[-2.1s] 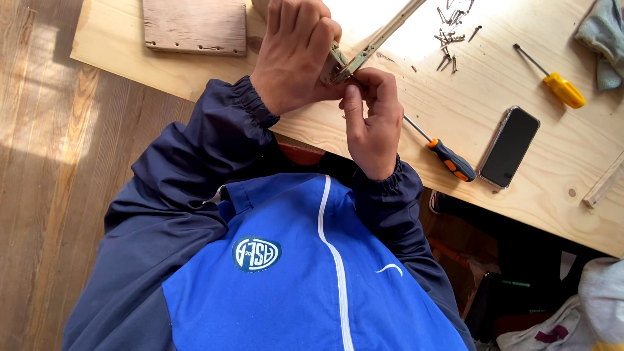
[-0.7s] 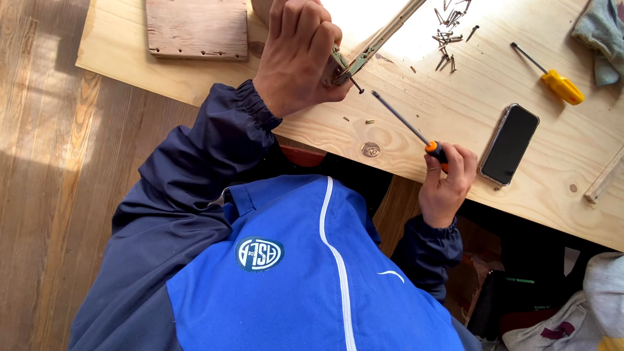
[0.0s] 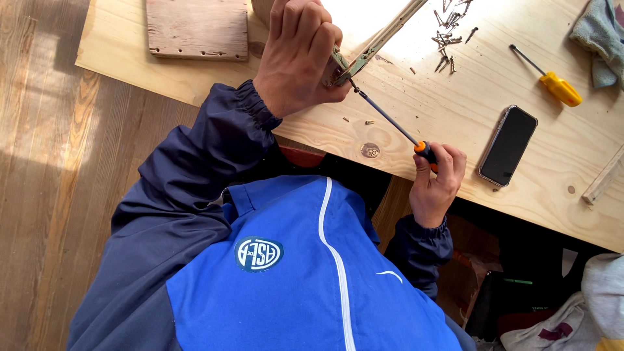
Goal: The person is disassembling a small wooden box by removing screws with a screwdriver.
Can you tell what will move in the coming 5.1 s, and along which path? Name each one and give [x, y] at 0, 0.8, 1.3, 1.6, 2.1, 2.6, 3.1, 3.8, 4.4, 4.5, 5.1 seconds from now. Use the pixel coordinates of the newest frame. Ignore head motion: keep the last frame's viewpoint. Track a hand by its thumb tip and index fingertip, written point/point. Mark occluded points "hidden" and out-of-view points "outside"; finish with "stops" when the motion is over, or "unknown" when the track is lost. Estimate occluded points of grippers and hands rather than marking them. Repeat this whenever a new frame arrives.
orange and black screwdriver: [407, 136] [406, 139] [409, 139] [413, 141] [413, 144] [410, 144] [408, 150] [411, 150] [403, 160] [400, 162] [422, 159]
long dark screw: [353, 85] [354, 89] [358, 88] [374, 95] [367, 109] [357, 107] [351, 115] [337, 119] [346, 102] [348, 99] [358, 80]
left hand: [342, 74]/[329, 44] [345, 82]/[328, 45] [349, 83]/[327, 44] [356, 92]/[344, 40] [379, 124]/[374, 94] [355, 109]/[365, 96] [353, 114]/[363, 102] [337, 112]/[336, 113] [342, 137]/[359, 135] [349, 140]/[367, 137] [365, 94]/[385, 92]
right hand: [420, 153]/[428, 144] [417, 155]/[424, 147] [418, 156]/[425, 148] [422, 157]/[429, 149] [421, 159]/[431, 148] [421, 158]/[433, 144] [418, 160]/[433, 146] [431, 158]/[441, 147] [413, 174]/[426, 156] [410, 176]/[421, 158] [432, 178]/[444, 162]

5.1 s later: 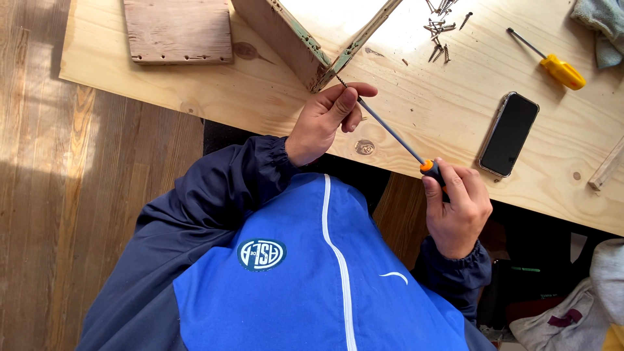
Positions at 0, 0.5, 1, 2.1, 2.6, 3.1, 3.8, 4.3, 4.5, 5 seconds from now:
orange and black screwdriver: [414, 155] [412, 152] [413, 150] [411, 154] [411, 159] [417, 156] [417, 158] [422, 151] [428, 135] [413, 125]
small wooden box: [323, 17] [323, 17] [323, 17] [322, 14] [323, 14] [323, 7] [323, 6] outside outside [319, 7]
long dark screw: [339, 79] [337, 78] [342, 81] [342, 83] [342, 83] [344, 82] [342, 85] [289, 200] hidden hidden
left hand: [351, 92]/[373, 87] [343, 87]/[367, 83] [320, 101]/[315, 81] [340, 65]/[318, 48] [340, 66]/[319, 50] [340, 63]/[323, 47] [338, 64]/[323, 46] [338, 64]/[321, 49] [340, 65]/[320, 51] [343, 68]/[323, 49]
right hand: [425, 175]/[438, 157] [425, 174]/[437, 155] [424, 173]/[435, 154] [425, 175]/[437, 161] [413, 176]/[435, 165] [428, 178]/[433, 166] [430, 182]/[442, 171] [433, 177]/[440, 166] [430, 167]/[440, 163] [422, 147]/[437, 143]

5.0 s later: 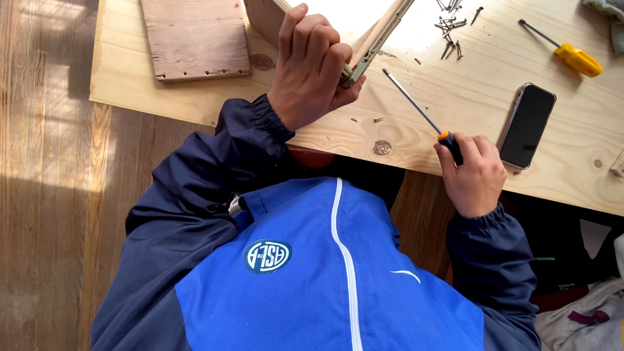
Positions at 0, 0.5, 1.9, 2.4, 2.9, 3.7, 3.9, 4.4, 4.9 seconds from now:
orange and black screwdriver: [430, 122] [426, 94] [452, 104] stops
small wooden box: [337, 16] [341, 11] [334, 12] [333, 13] [336, 10] [340, 7] stops
left hand: [362, 72]/[342, 55] [363, 72]/[343, 55] [359, 73]/[340, 56] [355, 71]/[340, 57] [362, 85]/[340, 57] [363, 69]/[343, 55] stops
right hand: [440, 143]/[455, 138] [439, 86]/[445, 83] [363, 86]/[368, 85] [356, 97]/[368, 96] [353, 103]/[362, 91] [360, 96]/[366, 97] [363, 95]/[365, 97] [354, 95]/[364, 94] [352, 96]/[361, 95]

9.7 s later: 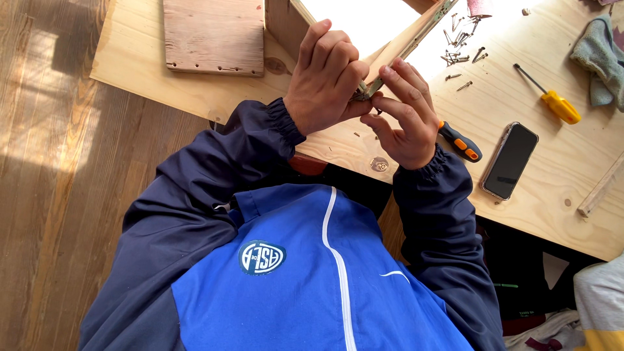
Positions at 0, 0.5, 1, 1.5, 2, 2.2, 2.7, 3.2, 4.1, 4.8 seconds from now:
orange and black screwdriver: [442, 126] [442, 126] [442, 126] [432, 120] [439, 157] [434, 158] [437, 156] [436, 155] [424, 163] [427, 165]
left hand: [379, 98]/[358, 72] [378, 85]/[357, 71] [380, 91]/[356, 72] [376, 89]/[358, 73] [379, 92]/[358, 74] [378, 92]/[358, 73] [378, 90]/[357, 72] [378, 90]/[357, 72] [377, 89]/[357, 72] [390, 79]/[402, 52]
right hand: [366, 113]/[374, 104] [370, 111]/[373, 100] [369, 117]/[375, 102] [435, 148]/[464, 131] [454, 175]/[468, 166] [452, 178]/[464, 171] [452, 175]/[465, 168] [451, 176]/[464, 168] [433, 187]/[443, 173] [438, 189]/[446, 178]

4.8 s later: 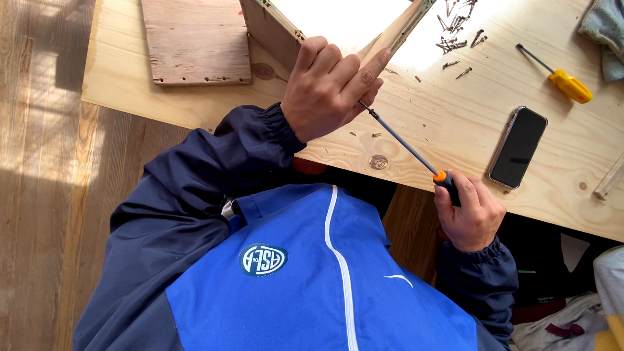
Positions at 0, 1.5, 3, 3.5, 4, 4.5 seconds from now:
orange and black screwdriver: [425, 163] [427, 169] [441, 173] [451, 168] [441, 170] [441, 166]
left hand: [380, 77]/[389, 48] [380, 73]/[391, 56] [395, 90]/[395, 58] [390, 118]/[392, 72] [388, 117]/[394, 69] [389, 103]/[405, 67]
right hand: [440, 184]/[449, 171] [441, 190]/[450, 177] [451, 203]/[457, 186] [466, 197]/[471, 182] [454, 185]/[468, 170] [454, 186]/[466, 170]

